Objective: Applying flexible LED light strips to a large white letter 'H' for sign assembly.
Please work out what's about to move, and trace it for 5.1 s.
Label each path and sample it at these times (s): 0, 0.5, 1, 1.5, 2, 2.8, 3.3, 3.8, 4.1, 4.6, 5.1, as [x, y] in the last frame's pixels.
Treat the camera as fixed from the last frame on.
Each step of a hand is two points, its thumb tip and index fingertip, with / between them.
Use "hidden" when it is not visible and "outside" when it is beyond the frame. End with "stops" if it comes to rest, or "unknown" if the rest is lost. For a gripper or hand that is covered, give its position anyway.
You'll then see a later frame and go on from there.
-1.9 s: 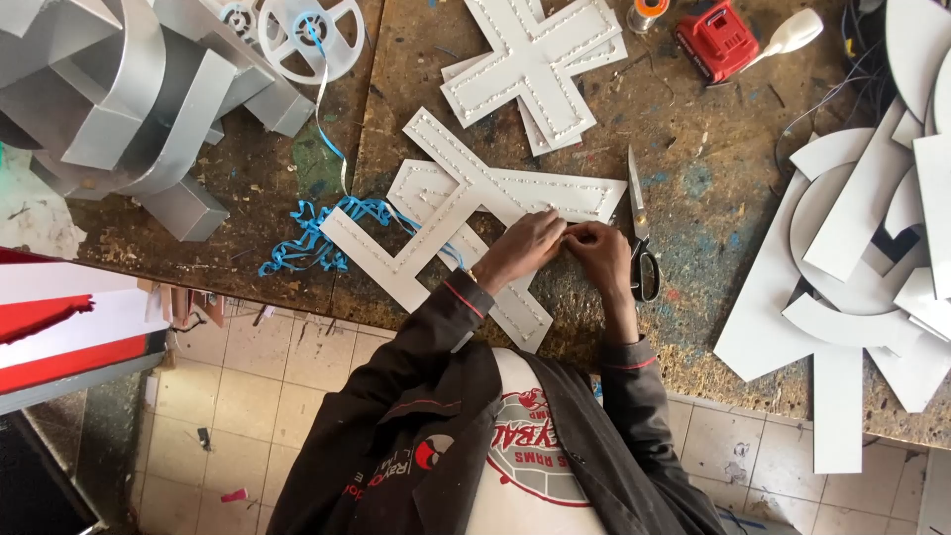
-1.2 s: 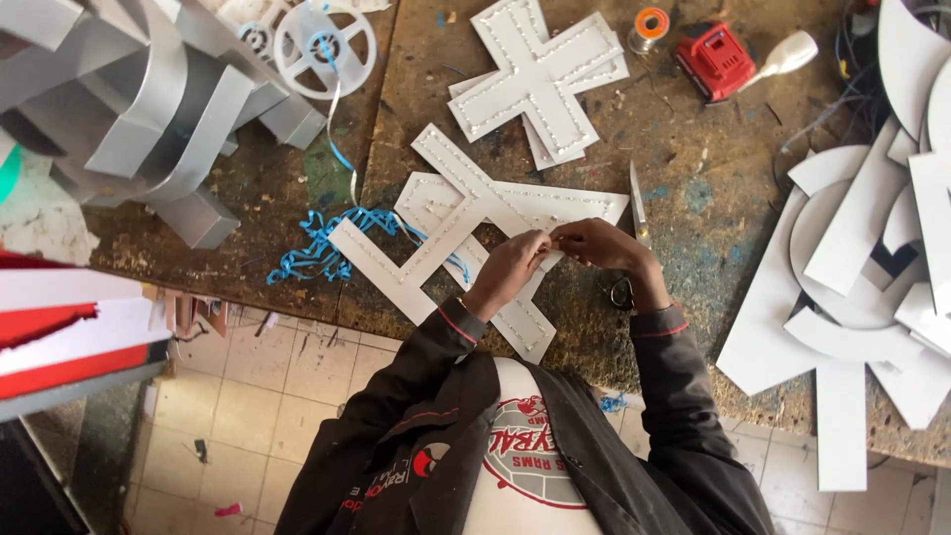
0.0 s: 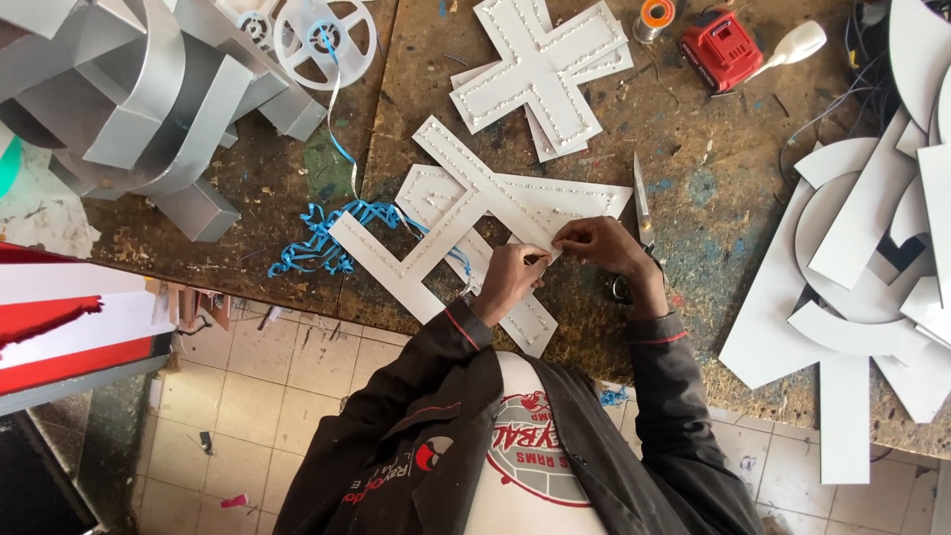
white LED strip: [550, 250] [550, 248] [549, 250] [539, 262] [532, 250] [529, 245] [526, 237] [525, 236] [521, 241] [515, 226] [521, 224]
left hand: [550, 259]/[552, 258] [543, 256]/[544, 255] [546, 261]/[541, 258] [531, 265]/[531, 264] [512, 244]/[520, 244] [513, 236]/[510, 240] [515, 228]/[513, 226] [516, 226]/[509, 218] [500, 235]/[483, 234] [495, 207]/[497, 205] [512, 201]/[520, 193]

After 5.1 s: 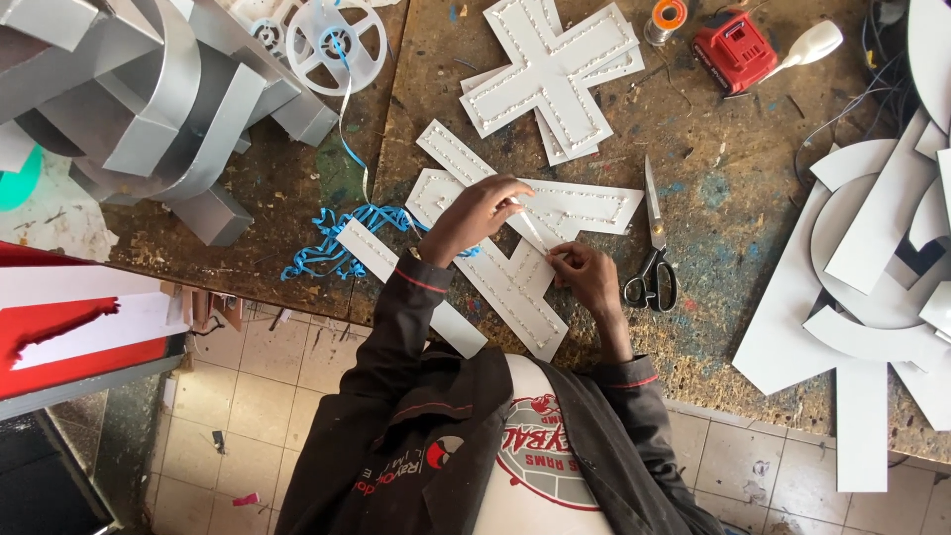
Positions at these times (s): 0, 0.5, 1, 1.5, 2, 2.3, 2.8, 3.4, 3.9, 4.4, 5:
left hand: [524, 204]/[531, 196] [507, 212]/[506, 209] [507, 211]/[504, 207] [509, 206]/[504, 205] [507, 207]/[502, 208] stops
right hand: [552, 260]/[549, 254] [552, 258]/[555, 252] [574, 249]/[567, 246] [551, 263]/[548, 258] [556, 259]/[555, 257] [553, 257]/[560, 256] [552, 257]/[559, 261] [555, 260]/[553, 251] [559, 263]/[554, 253] [560, 263]/[554, 253] [561, 277]/[550, 260]

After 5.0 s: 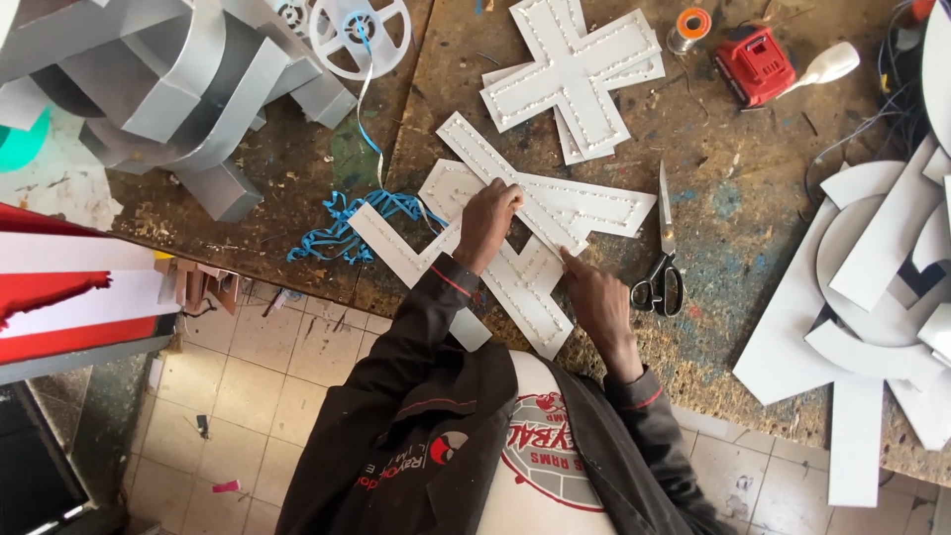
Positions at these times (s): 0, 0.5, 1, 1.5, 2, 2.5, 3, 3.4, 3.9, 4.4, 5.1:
white letter H: [458, 227] [458, 227] [458, 227] [458, 227] [458, 227] [452, 234] [468, 164] [486, 159] [494, 158] [495, 157] [516, 156]
white LED strip: [539, 226] [534, 221] [506, 198] [503, 209] [492, 206] [486, 198] [499, 164] [522, 198] [531, 206] [538, 208] [566, 227]
white plastic LED reel: [360, 27] [360, 27] [360, 27] [360, 27] [360, 27] [360, 27] [360, 27] [360, 27] [366, 44] [365, 42] [414, 98]
tangle of blue backing tape: [333, 232] [333, 232] [333, 232] [333, 232] [333, 232] [333, 232] [333, 232] [333, 232] [333, 232] [333, 232] [362, 225]
left hand: [519, 205]/[514, 206] [522, 203]/[515, 208] [491, 208]/[494, 200] [505, 221]/[492, 200] [470, 185]/[471, 168] [444, 276]/[383, 262] [430, 210]/[385, 202] [426, 199]/[419, 196] [457, 252]/[424, 276] [498, 299]/[469, 307] [410, 247]/[385, 198]
right hand: [571, 273]/[561, 256] [544, 223]/[543, 210] [528, 213]/[527, 206] [518, 212]/[519, 201] [499, 237]/[507, 225] [465, 232]/[474, 235] [461, 273]/[450, 261] [478, 284]/[462, 272] [494, 296]/[483, 262] [492, 292]/[502, 291] [542, 263]/[545, 261]

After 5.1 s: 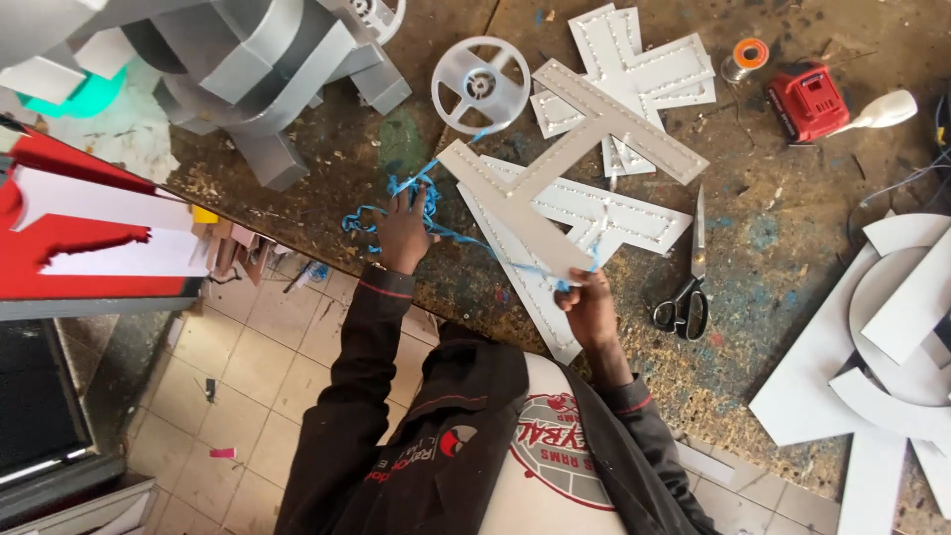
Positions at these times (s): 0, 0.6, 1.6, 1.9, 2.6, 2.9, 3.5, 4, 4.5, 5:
white LED strip: [597, 235] [578, 230] [551, 134] [550, 125] [578, 139] [589, 147] [588, 152] [592, 148] [585, 139] [542, 138]
tangle of blue backing tape: [398, 210] [356, 195] [397, 209] stops
left hand: [439, 238]/[422, 188] [365, 221]/[340, 186] [526, 133]/[530, 114] [501, 106]/[515, 102] [558, 139]/[574, 128] [586, 135]/[586, 136] [583, 135]/[584, 141] [583, 135]/[584, 139] [573, 133]/[583, 137] [505, 139]/[504, 141]
right hand: [569, 267]/[572, 267] [537, 282]/[542, 290] [596, 160]/[602, 152] [589, 157]/[600, 149] [589, 159]/[597, 150] [590, 158]/[596, 147] [592, 161]/[597, 151] [590, 160]/[590, 152] [582, 145]/[591, 138] [590, 141]/[588, 138]

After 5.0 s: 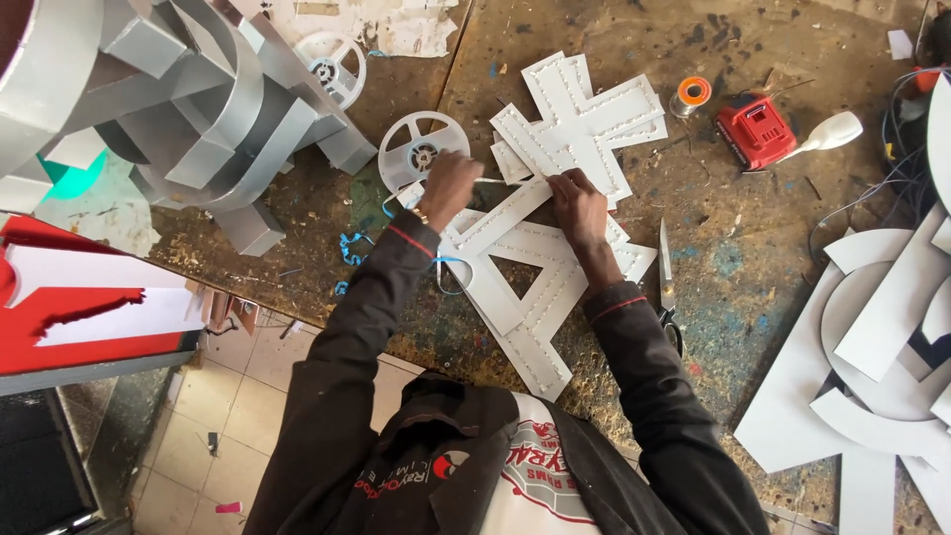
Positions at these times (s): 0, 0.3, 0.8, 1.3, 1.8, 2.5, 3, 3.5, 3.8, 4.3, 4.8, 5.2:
white LED strip: [505, 181] [488, 190] [497, 195] [497, 189] [533, 173] [531, 178] [533, 177] [535, 178] [537, 178] [536, 186] [534, 182] [538, 190]
tangle of blue backing tape: [354, 259] [354, 259] [393, 267] [367, 272] stops
left hand: [471, 183]/[470, 186] [451, 202]/[444, 201] [377, 231]/[387, 223] [449, 223]/[447, 208] [530, 160]/[526, 188] [514, 188]/[509, 195] [519, 190]/[525, 187] [508, 196]/[518, 183] [511, 192]/[519, 179] [513, 213]/[513, 208] [503, 198]/[512, 178] [520, 206]/[528, 204]

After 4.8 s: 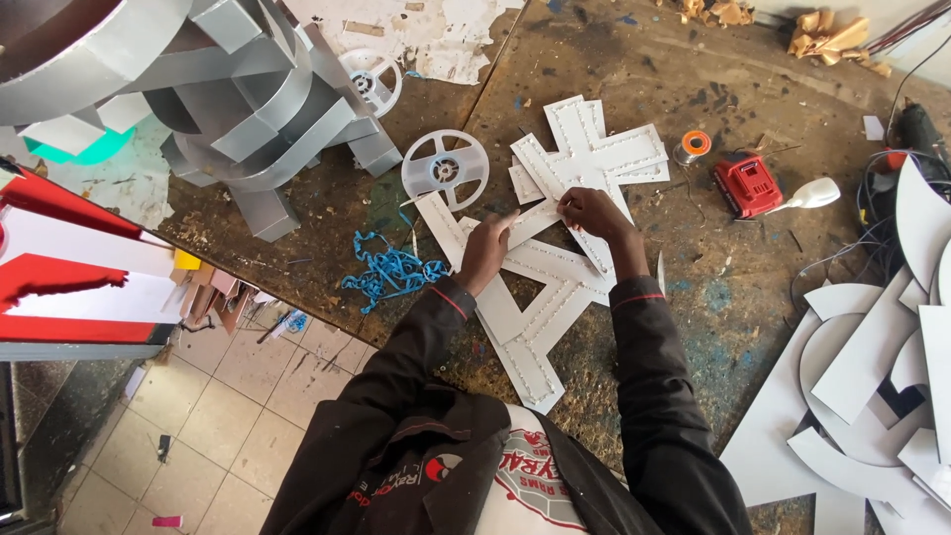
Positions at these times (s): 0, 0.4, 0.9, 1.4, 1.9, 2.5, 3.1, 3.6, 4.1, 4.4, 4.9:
white LED strip: [536, 215] [540, 223] [517, 236] [520, 237] [522, 237] [514, 233] [519, 243] [518, 249] [515, 243] stops
left hand: [506, 227]/[516, 210] [523, 235]/[530, 235] [464, 262]/[464, 256] [477, 264]/[478, 276] [477, 268]/[486, 265] [458, 266]/[466, 261] [476, 271]/[485, 266] [478, 291]/[484, 285] [459, 273]/[482, 271] [467, 266]/[473, 264] [463, 270]/[467, 267]

